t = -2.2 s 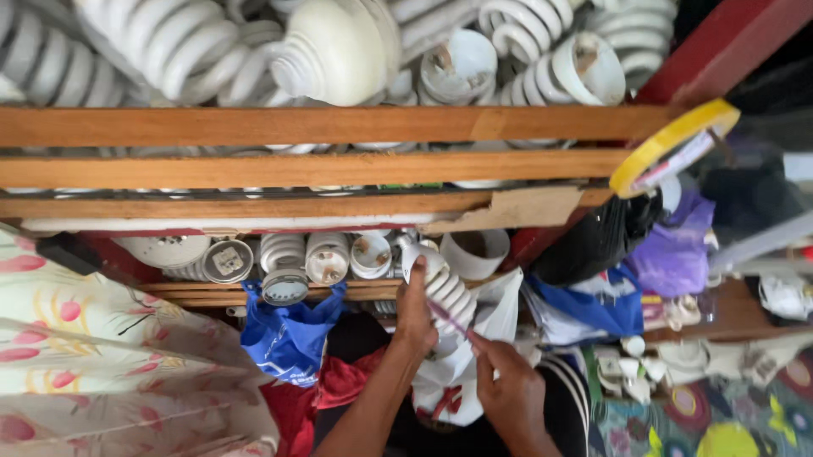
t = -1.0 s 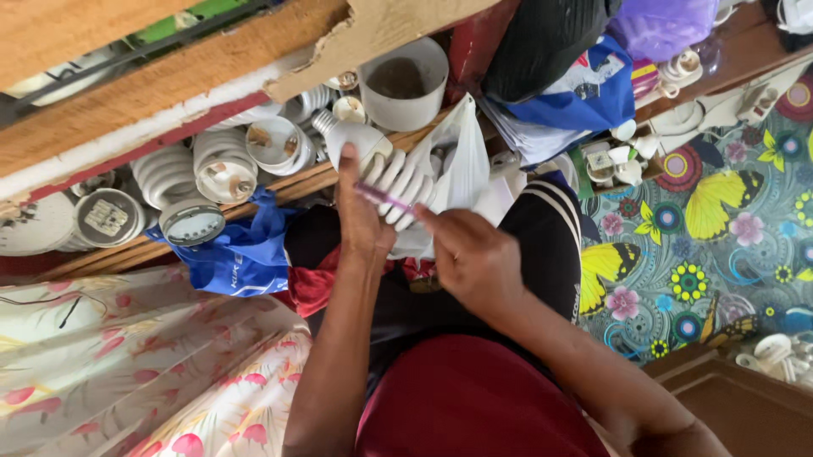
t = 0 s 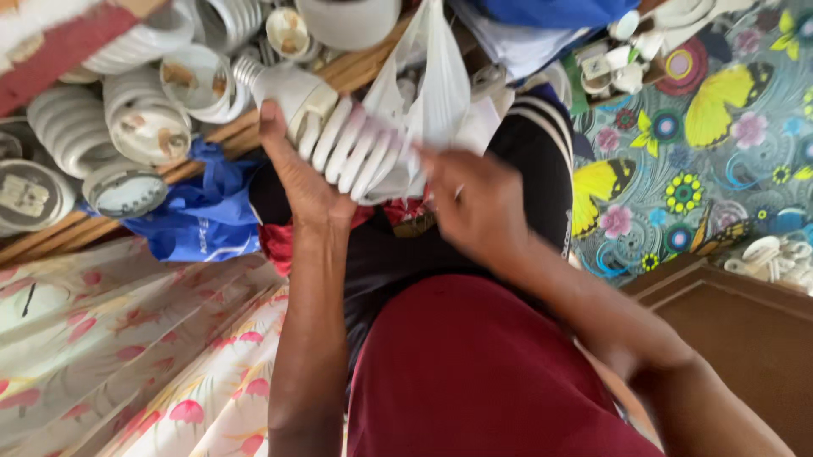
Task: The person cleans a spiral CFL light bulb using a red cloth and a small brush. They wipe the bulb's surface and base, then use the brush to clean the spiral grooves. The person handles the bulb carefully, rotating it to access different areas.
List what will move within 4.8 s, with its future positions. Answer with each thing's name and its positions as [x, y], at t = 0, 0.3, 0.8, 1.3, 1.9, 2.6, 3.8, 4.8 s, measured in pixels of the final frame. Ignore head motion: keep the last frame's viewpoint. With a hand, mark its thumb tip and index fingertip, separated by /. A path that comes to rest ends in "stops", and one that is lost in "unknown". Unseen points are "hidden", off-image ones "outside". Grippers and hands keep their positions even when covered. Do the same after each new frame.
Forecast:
white spiral CFL bulb: [325, 127] [329, 120] [333, 119] [328, 118] [334, 115] [332, 116] [326, 110] [314, 66]
purple toothbrush: [396, 137] [394, 122] [400, 115] [373, 140] [388, 115] [365, 171] [393, 119] outside
left hand: [287, 92]/[337, 103] [284, 88]/[339, 97] [298, 94]/[337, 91] [295, 90]/[335, 94] [285, 78]/[339, 87] [285, 77]/[328, 99] [276, 69]/[320, 82] [271, 40]/[289, 33]
right hand: [425, 165]/[422, 176] [433, 146]/[414, 134] [438, 136]/[419, 119] [405, 157]/[408, 176] [426, 142]/[436, 172] [408, 184]/[388, 180] [430, 146]/[417, 145] [425, 17]/[412, 12]

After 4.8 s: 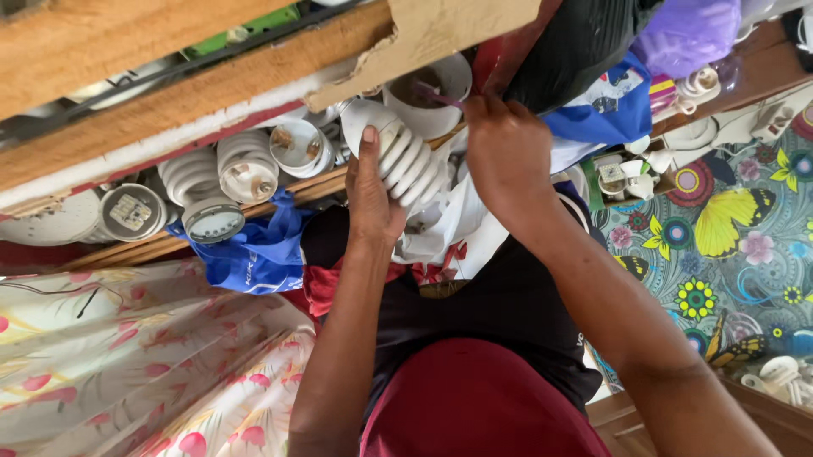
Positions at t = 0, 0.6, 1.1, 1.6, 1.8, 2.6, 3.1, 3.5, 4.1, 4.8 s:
white spiral CFL bulb: [394, 152] [390, 162] [399, 170] [399, 188] [399, 189] [415, 196] stops
purple toothbrush: [448, 100] [439, 152] [430, 199] [449, 212] [455, 193] [447, 226] [453, 186] [456, 190] [452, 182] [454, 207]
left hand: [370, 132]/[378, 126] [370, 143]/[397, 142] [384, 142]/[393, 144] [387, 154]/[396, 163] [384, 156]/[392, 164] [390, 155]/[408, 182] [402, 155]/[413, 188] [403, 160]/[411, 190] [402, 170]/[432, 198] [389, 163]/[412, 198]
right hand: [486, 130]/[477, 126] [477, 103]/[468, 111] [474, 219]/[447, 204] [474, 226]/[462, 215] [481, 223]/[475, 222] [478, 256]/[461, 244] [489, 219]/[465, 197] [485, 223]/[461, 200] [483, 214]/[463, 193] [480, 240]/[464, 222]

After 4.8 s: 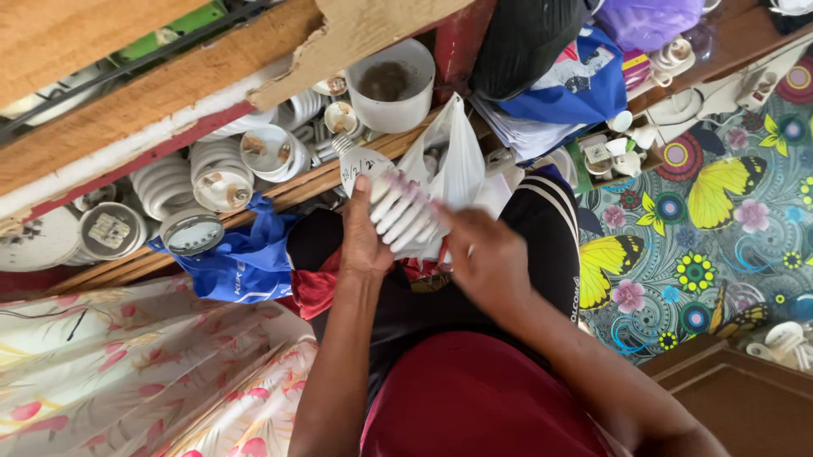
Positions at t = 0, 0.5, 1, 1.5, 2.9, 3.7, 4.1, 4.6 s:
white spiral CFL bulb: [385, 197] [377, 192] [380, 191] [372, 188] [371, 174] [372, 184] [379, 184] [369, 179]
purple toothbrush: [422, 199] [408, 231] [439, 214] [445, 189] [434, 214] [430, 234] [442, 212] [421, 235]
left hand: [351, 161]/[380, 194] [336, 153]/[379, 171] [339, 161]/[391, 165] [322, 147]/[357, 182] [325, 146]/[383, 142] [326, 167]/[387, 153] [335, 151]/[385, 171] [338, 165]/[373, 154]
right hand: [451, 229]/[433, 213] [449, 250]/[426, 241] [465, 236]/[460, 244] [474, 213]/[466, 221] [442, 230]/[426, 219] [438, 244]/[425, 236] [444, 217]/[438, 207] [425, 240]/[416, 234]

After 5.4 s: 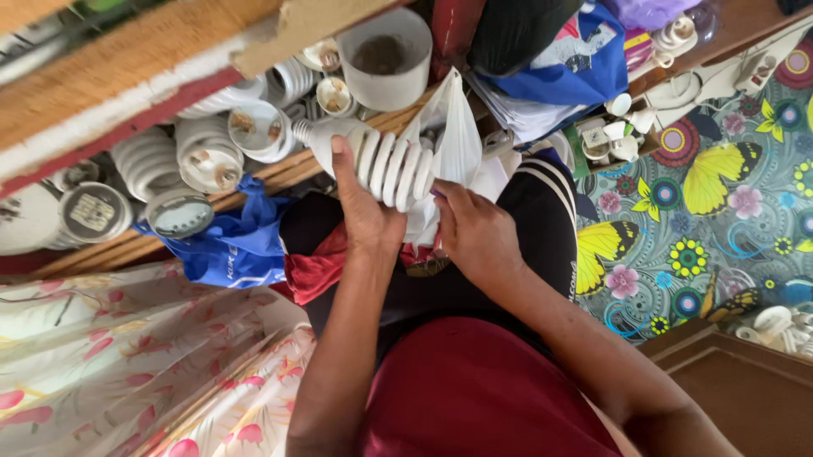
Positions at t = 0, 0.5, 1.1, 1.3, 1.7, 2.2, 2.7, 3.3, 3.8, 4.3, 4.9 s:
white spiral CFL bulb: [371, 159] [365, 154] [349, 153] [351, 156] [362, 172] [368, 164] [365, 163] [369, 169] [358, 166] [355, 172] [337, 172]
purple toothbrush: [434, 193] [417, 199] [423, 212] [440, 207] [431, 185] [419, 218] [431, 189] [434, 192] [408, 221] [414, 205] [385, 218]
left hand: [334, 135]/[370, 138] [358, 144]/[371, 132] [309, 130]/[344, 138] [310, 127]/[340, 166] [332, 148]/[366, 142] [331, 141]/[373, 137] [325, 141]/[373, 139] [345, 154]/[369, 144] [325, 141]/[357, 138] [326, 143]/[352, 150] [319, 154]/[337, 154]
right hand: [443, 200]/[434, 187] [429, 213]/[421, 199] [446, 232]/[437, 217] [463, 229]/[456, 214] [444, 199]/[429, 185] [426, 226]/[414, 216] [441, 205]/[428, 192] [440, 202]/[431, 190] [418, 233]/[410, 223] [422, 215]/[415, 206] [395, 230]/[384, 221]

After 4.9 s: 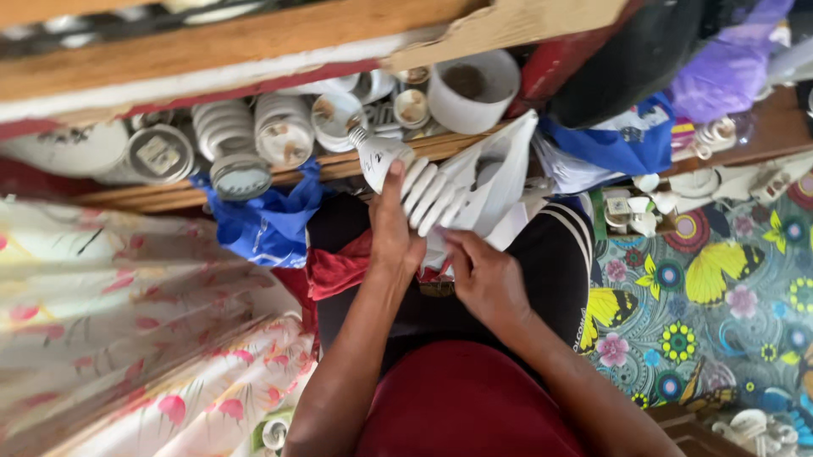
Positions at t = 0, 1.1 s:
white spiral CFL bulb: [406, 178] [267, 232]
purple toothbrush: [440, 231] [328, 256]
left hand: [398, 158]/[408, 162] [240, 220]/[259, 211]
right hand: [445, 245]/[438, 234] [331, 260]/[326, 255]

